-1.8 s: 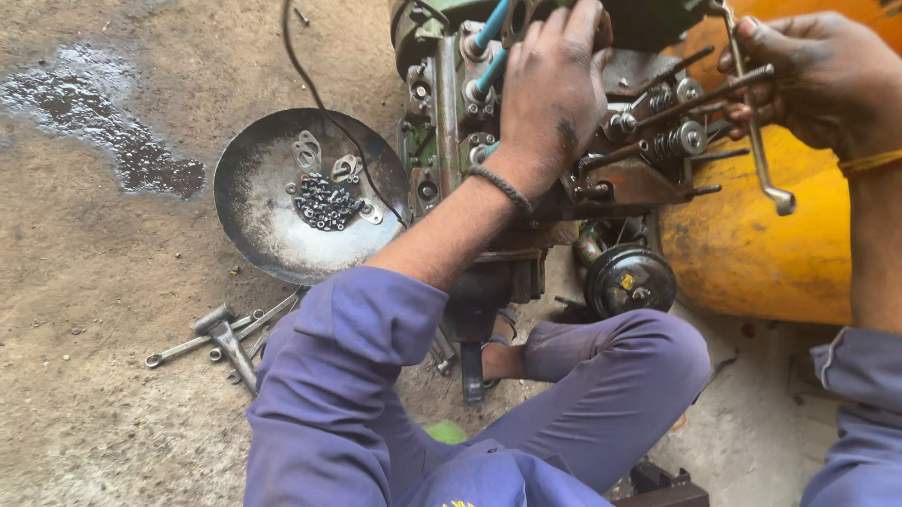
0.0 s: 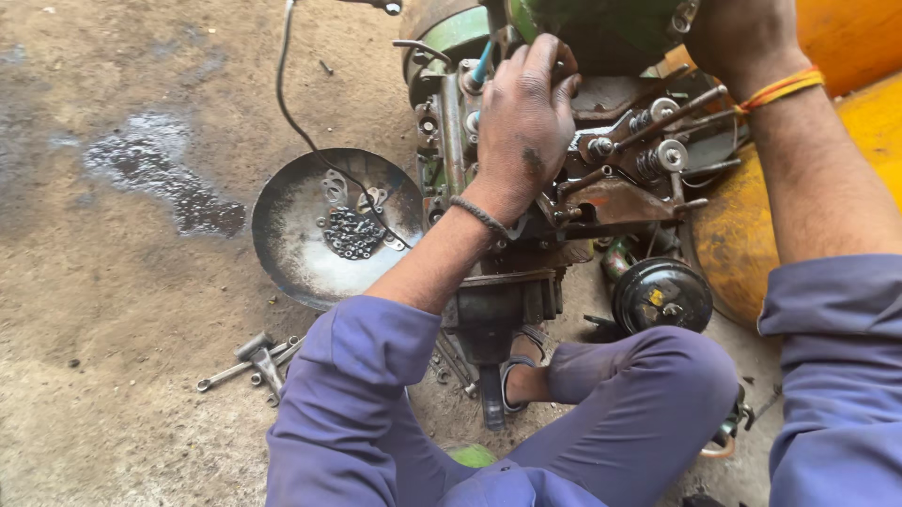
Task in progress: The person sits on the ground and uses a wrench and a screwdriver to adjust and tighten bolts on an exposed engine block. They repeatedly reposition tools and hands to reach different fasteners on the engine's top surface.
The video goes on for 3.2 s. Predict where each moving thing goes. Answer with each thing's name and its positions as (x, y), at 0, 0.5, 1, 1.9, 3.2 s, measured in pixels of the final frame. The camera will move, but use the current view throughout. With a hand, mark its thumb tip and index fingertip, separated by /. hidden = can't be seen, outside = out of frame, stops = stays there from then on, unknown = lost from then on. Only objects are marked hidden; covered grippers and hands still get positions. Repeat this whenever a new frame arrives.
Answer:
metal double-ended ring wrench: hidden hidden hidden (718, 117) (776, 105)
left hand: (574, 77)/(563, 66) (573, 77)/(563, 60) (575, 77)/(566, 59) (581, 76)/(567, 36) (574, 78)/(565, 60)

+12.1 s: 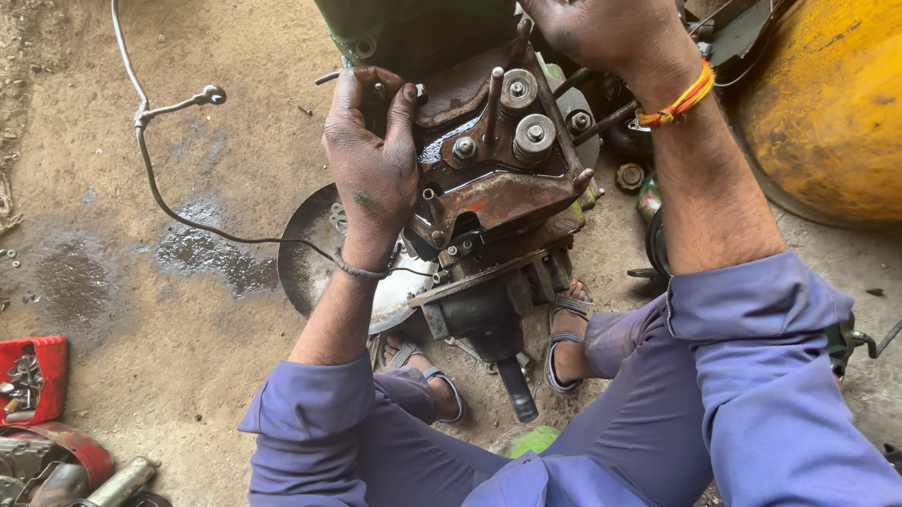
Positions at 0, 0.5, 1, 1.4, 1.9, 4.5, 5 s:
metal double-ended ring wrench: hidden hidden hidden outside hidden hidden (530, 301)
left hand: (410, 86)/(403, 88) (411, 87)/(401, 92) (414, 83)/(405, 84) (416, 77)/(402, 73) (412, 84)/(403, 80) (405, 86)/(386, 74) (432, 259)/(463, 283)

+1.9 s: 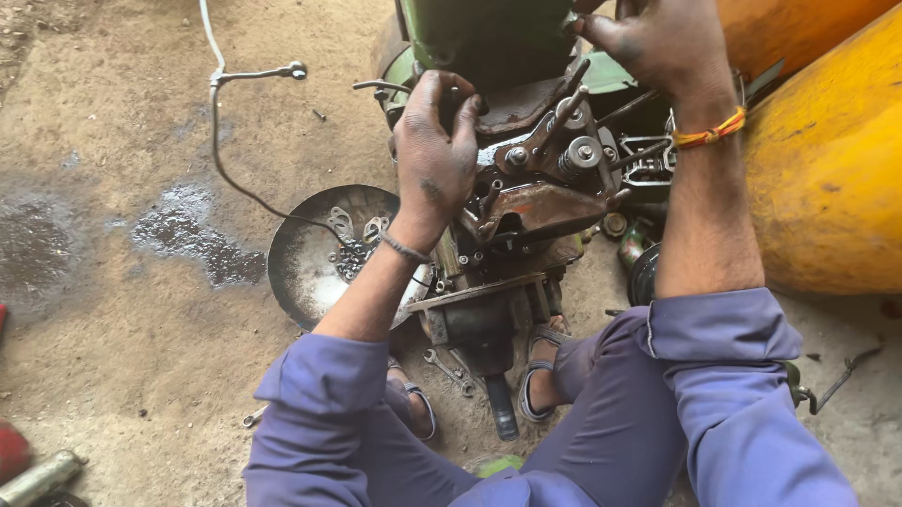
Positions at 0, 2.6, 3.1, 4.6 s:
metal double-ended ring wrench: hidden hidden (561, 300) (567, 216)
left hand: (472, 99)/(466, 94) (466, 99)/(452, 85) (472, 253)/(489, 283) (330, 254)/(329, 256)

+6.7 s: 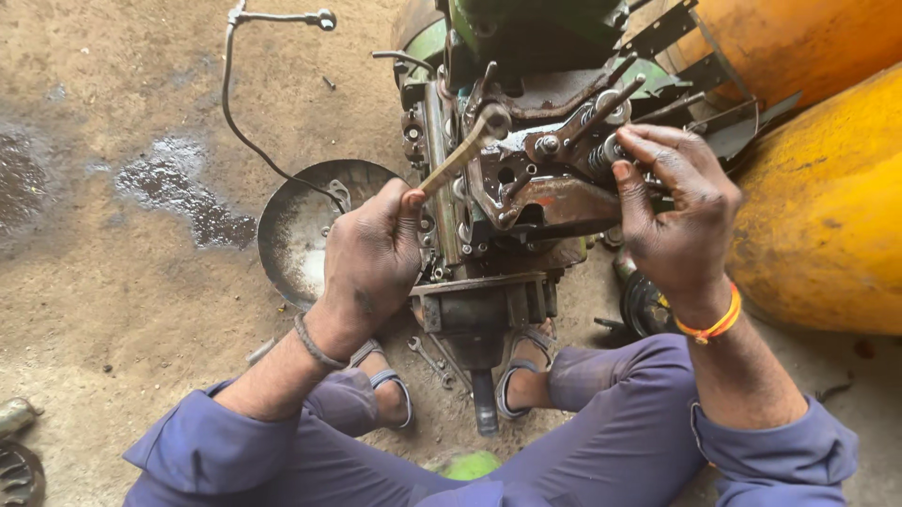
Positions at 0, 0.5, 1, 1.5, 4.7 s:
metal double-ended ring wrench: (440, 175) (421, 161) (437, 202) (426, 126) (534, 127)
left hand: (423, 196)/(408, 213) (411, 196)/(405, 219) (437, 220)/(411, 231) (470, 173)/(466, 190) (543, 160)/(553, 136)
right hand: (620, 162)/(624, 142) (616, 173)/(626, 136) (611, 173)/(624, 139) (624, 131)/(642, 99) (686, 14)/(634, 63)

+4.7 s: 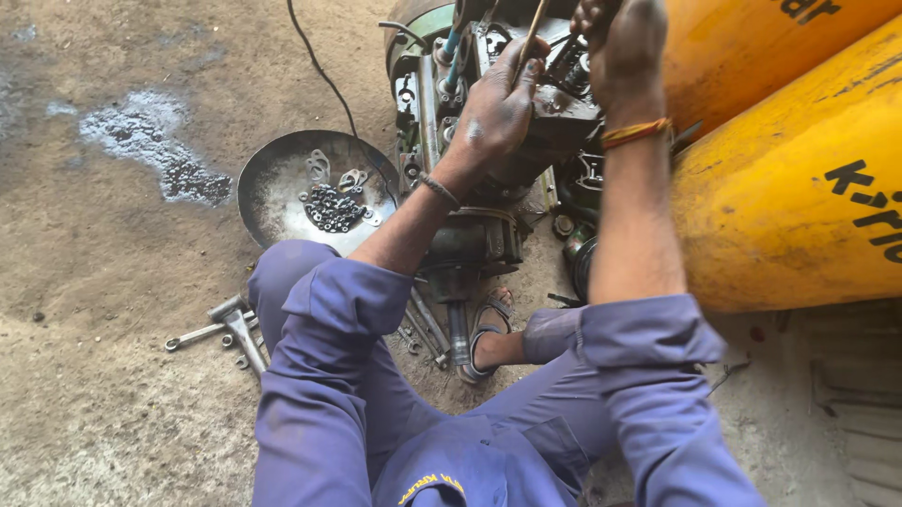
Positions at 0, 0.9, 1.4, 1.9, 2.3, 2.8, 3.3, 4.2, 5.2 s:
metal double-ended ring wrench: (530, 39) (531, 40) (528, 53) (520, 52) (521, 54) (522, 54) (524, 56) (425, 44) (423, 50)
left hand: (535, 65)/(542, 51) (524, 64)/(542, 35) (525, 77)/(541, 45) (521, 79)/(539, 48) (523, 78)/(542, 49) (521, 80)/(539, 48) (521, 80)/(539, 48) (408, 25)/(411, 80) (401, 37)/(409, 97)
right hand: outside (585, 4)/outside (593, 5)/(589, 20) (613, 2)/outside outside outside (630, 8)/outside outside/(587, 13) outside/(616, 33)

